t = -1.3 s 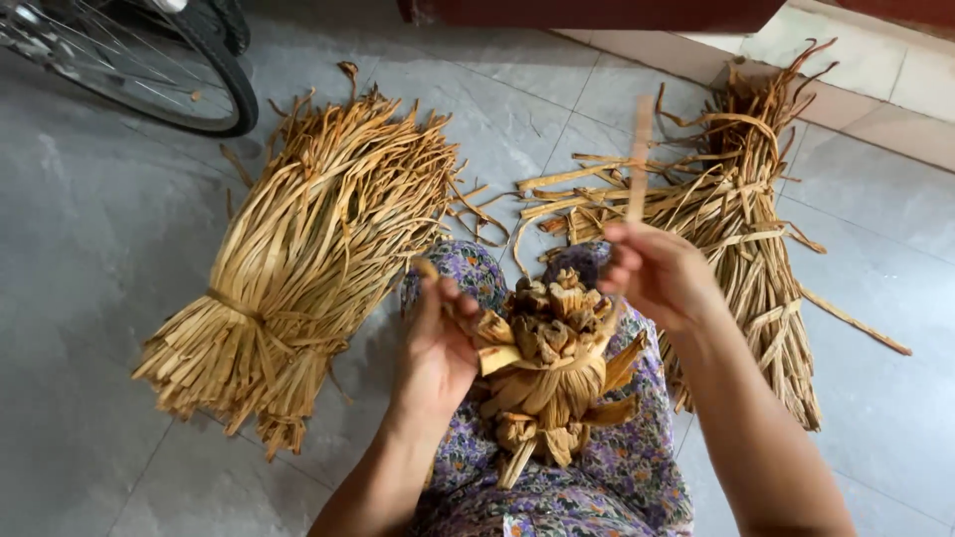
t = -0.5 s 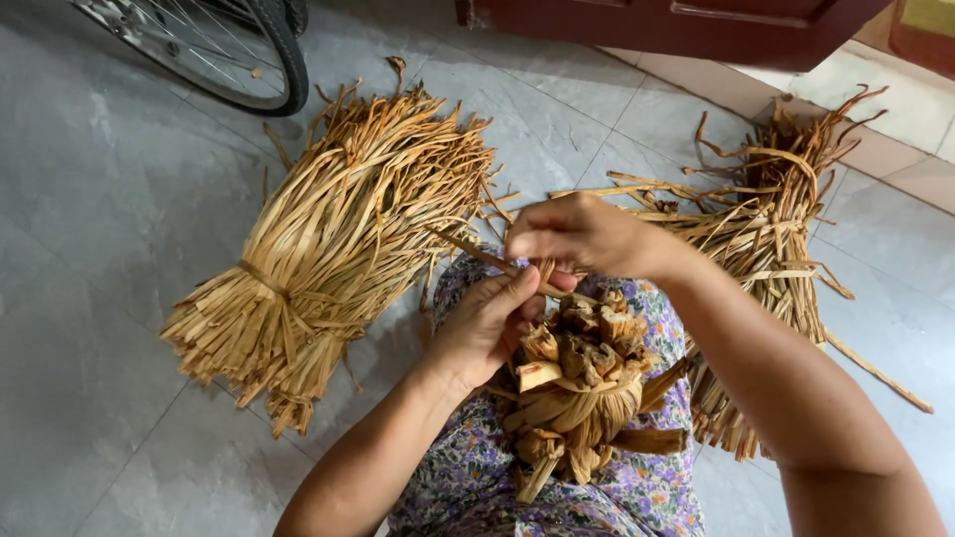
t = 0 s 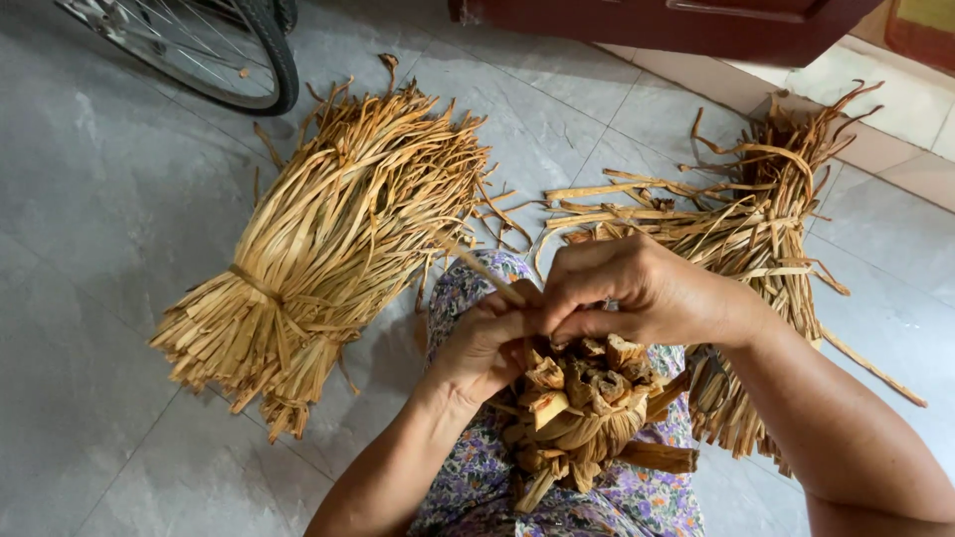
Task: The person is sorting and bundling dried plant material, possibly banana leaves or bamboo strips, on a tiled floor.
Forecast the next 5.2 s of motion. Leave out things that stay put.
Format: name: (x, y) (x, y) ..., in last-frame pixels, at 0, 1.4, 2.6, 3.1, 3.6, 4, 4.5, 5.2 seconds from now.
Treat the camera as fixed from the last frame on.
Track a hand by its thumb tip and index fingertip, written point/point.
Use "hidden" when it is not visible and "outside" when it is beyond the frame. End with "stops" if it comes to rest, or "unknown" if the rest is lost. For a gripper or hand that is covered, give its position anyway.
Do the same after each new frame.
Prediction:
tied bundle of dried stalks with knotted end: (582, 406) (580, 411) (391, 69) (346, 182) (328, 228) (314, 226) (311, 246) (311, 246)
metal scissors: hidden hidden hidden hidden hidden hidden (706, 368) (720, 339)
left hand: (534, 308)/(545, 304) (481, 362)/(513, 372) outside unknown
right hand: (556, 331)/(549, 326) (609, 353)/(570, 315) (736, 284)/(721, 273) (716, 294)/(703, 281) (720, 304)/(704, 292) (805, 243)/(793, 233) (765, 253)/(798, 253) (712, 338)/(742, 321)

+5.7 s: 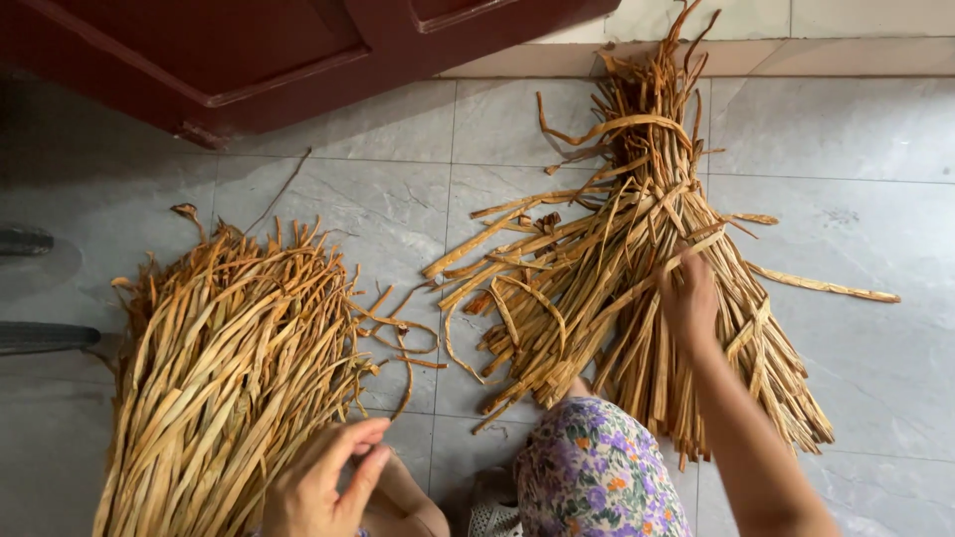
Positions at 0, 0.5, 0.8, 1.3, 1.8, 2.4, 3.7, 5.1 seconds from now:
loose fan-shaped bundle of dried stalks: (642, 268) (605, 260) (432, 305) outside outside outside outside outside
left hand: (378, 449)/(375, 418) (390, 429)/(385, 405) (383, 408)/(369, 362) outside/(113, 487) outside/(284, 521) outside/(146, 488) outside (216, 515)/(205, 457)
right hand: (654, 280)/(678, 255) (619, 229)/(651, 202) (496, 295)/(505, 231) outside outside/(291, 503) outside outside outside

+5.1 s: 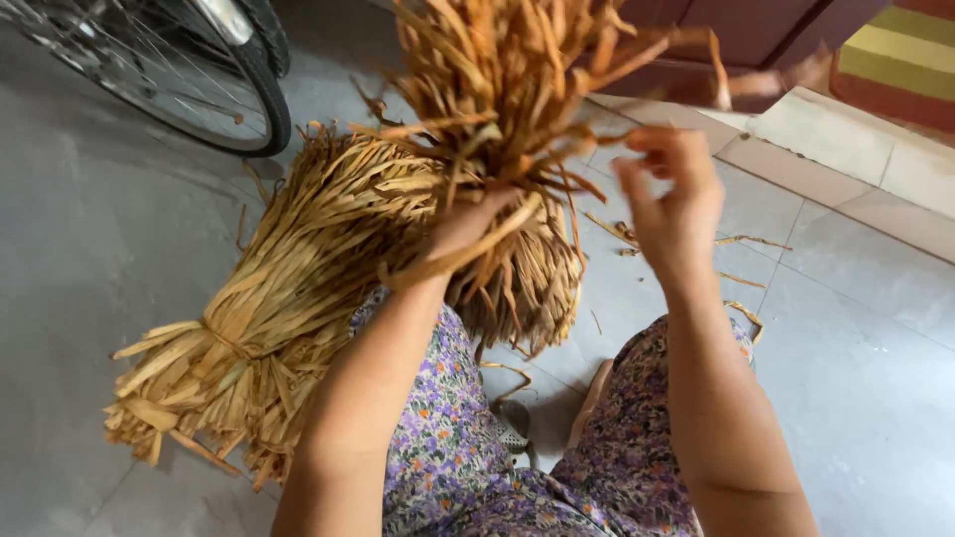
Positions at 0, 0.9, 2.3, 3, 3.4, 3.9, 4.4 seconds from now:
loose fan-shaped bundle of dried stalks: (500, 172) (486, 170) (476, 165) (471, 165) (473, 170) (417, 161) (370, 184)
left hand: (520, 190)/(511, 169) (501, 174)/(498, 146) (491, 164)/(495, 150) (490, 170)/(493, 154) (485, 167)/(493, 172) (425, 137)/(428, 141) (331, 137)/(329, 125)
right hand: (596, 187)/(609, 168) (650, 164)/(589, 152) (529, 219)/(548, 201) (653, 168)/(586, 143) (523, 227)/(526, 215) (493, 268)/(489, 272) (674, 183)/(661, 179)

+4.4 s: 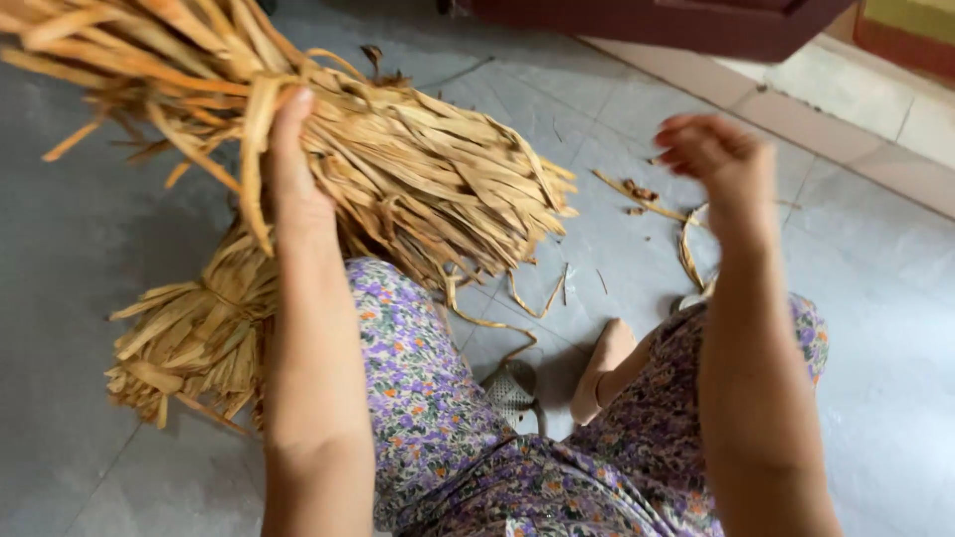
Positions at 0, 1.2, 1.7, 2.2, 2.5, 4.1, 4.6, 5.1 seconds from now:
loose fan-shaped bundle of dried stalks: (351, 149) (414, 24) (426, 25) (438, 26) (447, 27) (336, 51) (482, 53) (628, 55)
thin dried strand: hidden hidden hidden hidden hidden (604, 142) (614, 90) (614, 90)
left hand: (303, 98)/(301, 84) outside unknown
right hand: (684, 138)/(670, 133) (680, 285)/(685, 276) (672, 270)/(683, 259) (596, 208)/(596, 189) (584, 145)/(589, 134) (684, 188)/(677, 196) (612, 288)/(605, 282) (602, 301)/(596, 297)

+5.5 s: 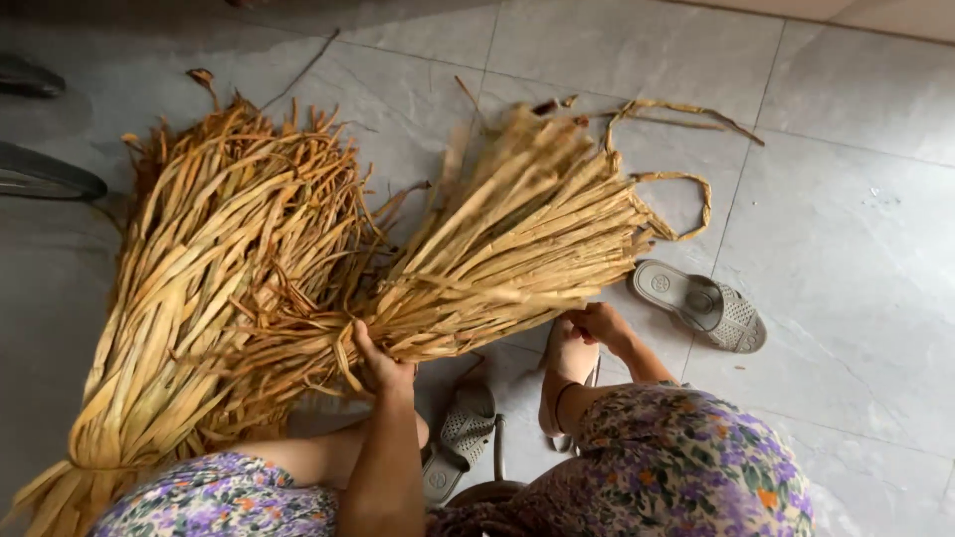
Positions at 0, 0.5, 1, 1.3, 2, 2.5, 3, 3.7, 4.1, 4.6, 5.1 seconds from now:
loose fan-shaped bundle of dried stalks: (463, 268) (463, 264) (463, 264) (463, 264) (485, 261) (478, 252) (468, 263) (487, 266) stops
left hand: (354, 327)/(374, 310) (441, 374)/(416, 388) (530, 269)/(525, 267) (458, 187)/(451, 182) (526, 228)/(518, 233) (552, 234)/(529, 196) (568, 275)/(538, 215) (510, 223)/(499, 212) (514, 234)/(507, 219) (459, 204)/(454, 195) (491, 234)/(484, 228)
right hand: (576, 314)/(563, 312) (577, 318)/(570, 323) (581, 323)/(574, 328) (582, 336)/(580, 331) (543, 336)/(551, 303) (587, 276)/(579, 262) (598, 223)/(608, 183) (545, 274)/(550, 237) (547, 257)/(553, 223) (538, 258)/(538, 225) (537, 258)/(540, 225)

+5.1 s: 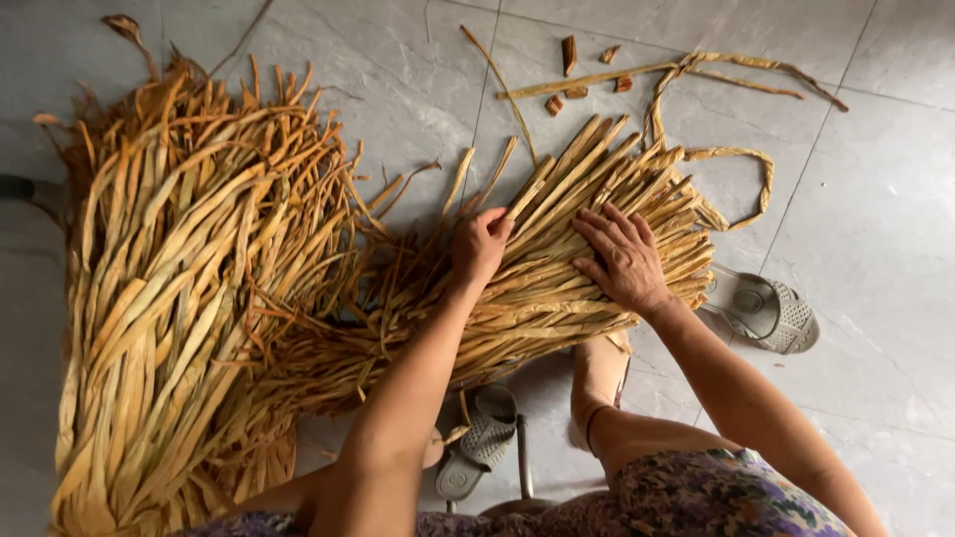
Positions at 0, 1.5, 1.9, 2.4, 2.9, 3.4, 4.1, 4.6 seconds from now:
loose fan-shaped bundle of dried stalks: (515, 291) (515, 291) (515, 291) (515, 291) (544, 284) (551, 290) stops
twisted dried tying strand: (767, 164) (767, 164) (767, 164) (767, 164) (794, 166) (762, 179) (556, 228) (685, 202)
left hand: (511, 222)/(503, 213) (436, 189)/(424, 193) (501, 189)/(489, 189) (584, 185)/(567, 150) (598, 264)/(560, 198) (621, 242)/(614, 219) (228, 145)/(274, 138) (641, 268)/(624, 235)
right hand: (575, 263)/(578, 219) (574, 268)/(577, 223) (575, 268)/(579, 224) (574, 267)/(579, 224) (747, 213)/(779, 183) (761, 196)/(754, 196) (734, 255)/(713, 249) (747, 161)/(733, 153)

